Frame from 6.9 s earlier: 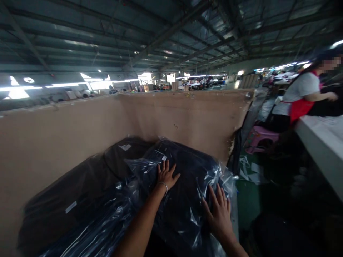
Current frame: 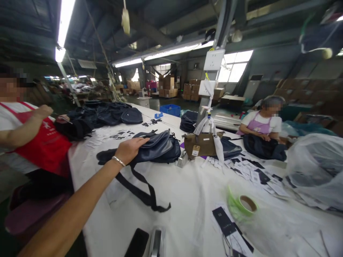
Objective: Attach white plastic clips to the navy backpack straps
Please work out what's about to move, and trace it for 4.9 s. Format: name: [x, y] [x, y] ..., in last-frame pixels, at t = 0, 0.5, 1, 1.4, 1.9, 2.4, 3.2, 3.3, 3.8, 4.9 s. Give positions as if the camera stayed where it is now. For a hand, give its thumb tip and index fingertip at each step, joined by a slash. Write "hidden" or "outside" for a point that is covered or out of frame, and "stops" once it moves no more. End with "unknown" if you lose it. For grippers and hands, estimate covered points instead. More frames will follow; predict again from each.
navy backpack: [153, 145] outside hidden hidden hidden hidden hidden hidden hidden hidden

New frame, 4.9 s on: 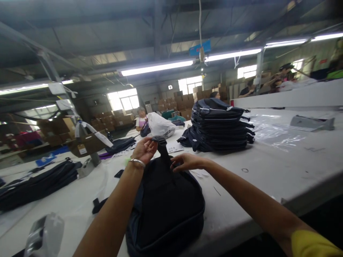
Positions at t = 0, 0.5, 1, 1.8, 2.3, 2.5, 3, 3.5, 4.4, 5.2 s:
navy backpack: [166, 207] [170, 184] [172, 193] [170, 192] [168, 191] [168, 189] [170, 183] [171, 183] [162, 201] [161, 203]
left hand: [152, 139]/[153, 136] [153, 131]/[153, 128] [163, 140]/[162, 137] [174, 143]/[172, 139] [183, 142]/[183, 138] [181, 137]/[181, 135] [182, 139]/[182, 137] [182, 137]/[185, 136] [223, 220]/[224, 219] [175, 181]/[188, 185]
right hand: [174, 171]/[168, 163] [177, 160]/[173, 161] [179, 158]/[178, 156] [185, 148]/[183, 148] [188, 145]/[187, 148] [189, 147]/[190, 152] [188, 158]/[186, 161] [185, 162]/[180, 159] [190, 181]/[184, 176] [181, 186]/[175, 170]

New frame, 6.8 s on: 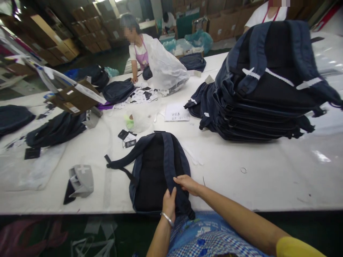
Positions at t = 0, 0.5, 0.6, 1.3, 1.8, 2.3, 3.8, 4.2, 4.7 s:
navy backpack: [159, 173] [155, 174] [156, 175] [157, 175] [157, 175] [156, 177] [157, 178] [161, 180] [162, 180]
white plastic clip strip: [191, 157] [191, 157] [191, 157] [191, 157] [191, 157] [191, 157] [189, 189] [181, 190] [170, 192]
left hand: [176, 187]/[176, 184] [176, 187]/[177, 185] [175, 187]/[176, 184] [181, 186]/[179, 184] [179, 186]/[178, 183] [178, 188]/[178, 186] [177, 191]/[176, 188] [179, 192]/[176, 187] [182, 193]/[178, 189]
right hand: [173, 178]/[174, 184] [187, 182]/[183, 178] [187, 185]/[183, 179] [184, 190]/[181, 185] [187, 202]/[186, 197] [187, 201]/[186, 201] [194, 191]/[194, 191] [182, 192]/[181, 193] [183, 192]/[181, 193]

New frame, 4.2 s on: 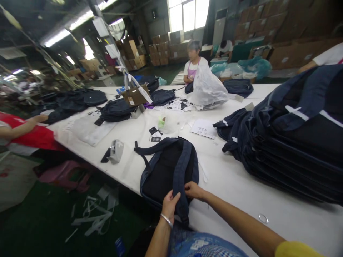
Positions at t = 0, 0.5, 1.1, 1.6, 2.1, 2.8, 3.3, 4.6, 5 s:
white plastic clip strip: [183, 195] [173, 191] [173, 188] [177, 189] [175, 188] [176, 191] [178, 191] [174, 190] [177, 190]
left hand: [181, 193]/[179, 189] [183, 195]/[181, 193] [183, 195]/[182, 189] [184, 194]/[181, 188] [178, 189]/[178, 189] [176, 190]/[176, 189] [178, 191]/[179, 189] [171, 188]/[171, 189] [172, 187]/[174, 189]
right hand: [183, 197]/[183, 197] [184, 196]/[182, 196] [187, 193]/[188, 190] [183, 190]/[182, 190] [177, 188]/[174, 188] [179, 190]/[179, 190] [180, 191]/[179, 190] [179, 190]/[177, 194] [182, 187]/[179, 188]

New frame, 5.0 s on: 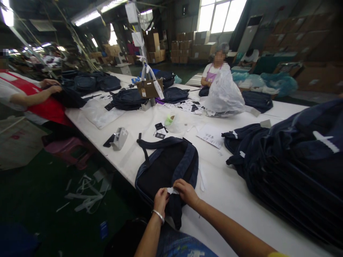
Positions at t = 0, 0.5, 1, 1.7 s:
navy backpack: [167, 173] [173, 163] [172, 169] [167, 174]
white plastic clip strip: [173, 191] [176, 193] [183, 193] [180, 195]
right hand: [178, 189]/[175, 189] [177, 191]/[183, 195] [183, 199]/[183, 201] [186, 200]/[186, 200]

